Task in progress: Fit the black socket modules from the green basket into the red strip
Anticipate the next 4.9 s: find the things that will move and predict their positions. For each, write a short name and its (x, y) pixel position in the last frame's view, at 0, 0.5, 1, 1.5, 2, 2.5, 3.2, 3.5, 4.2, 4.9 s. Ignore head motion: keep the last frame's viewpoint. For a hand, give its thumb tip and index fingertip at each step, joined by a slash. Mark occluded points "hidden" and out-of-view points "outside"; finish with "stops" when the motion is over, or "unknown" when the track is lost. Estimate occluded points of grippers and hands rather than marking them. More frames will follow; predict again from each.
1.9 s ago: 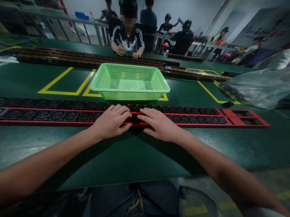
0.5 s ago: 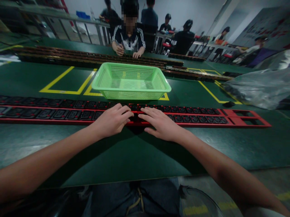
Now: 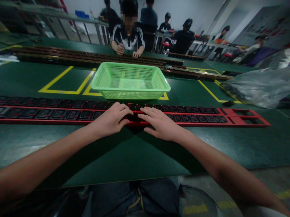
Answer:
left hand: (128, 118)/(132, 116) (128, 118)/(132, 116) (128, 117)/(129, 115) (128, 117)/(128, 115) (127, 117)/(127, 115) (127, 118)/(126, 115) (130, 118)/(132, 110) (130, 118)/(132, 111) (130, 118)/(127, 104) (130, 118)/(128, 104)

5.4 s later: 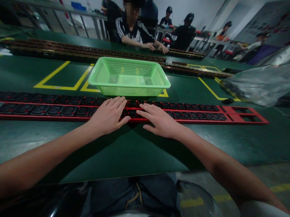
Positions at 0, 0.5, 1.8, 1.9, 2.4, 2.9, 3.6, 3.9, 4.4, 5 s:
left hand: (129, 115)/(127, 101) (129, 116)/(130, 102) (128, 120)/(130, 114) (129, 120)/(130, 114) (129, 118)/(130, 115) (130, 117)/(130, 114) (129, 117)/(130, 110) (130, 118)/(130, 108) (130, 118)/(130, 103) (130, 118)/(130, 103)

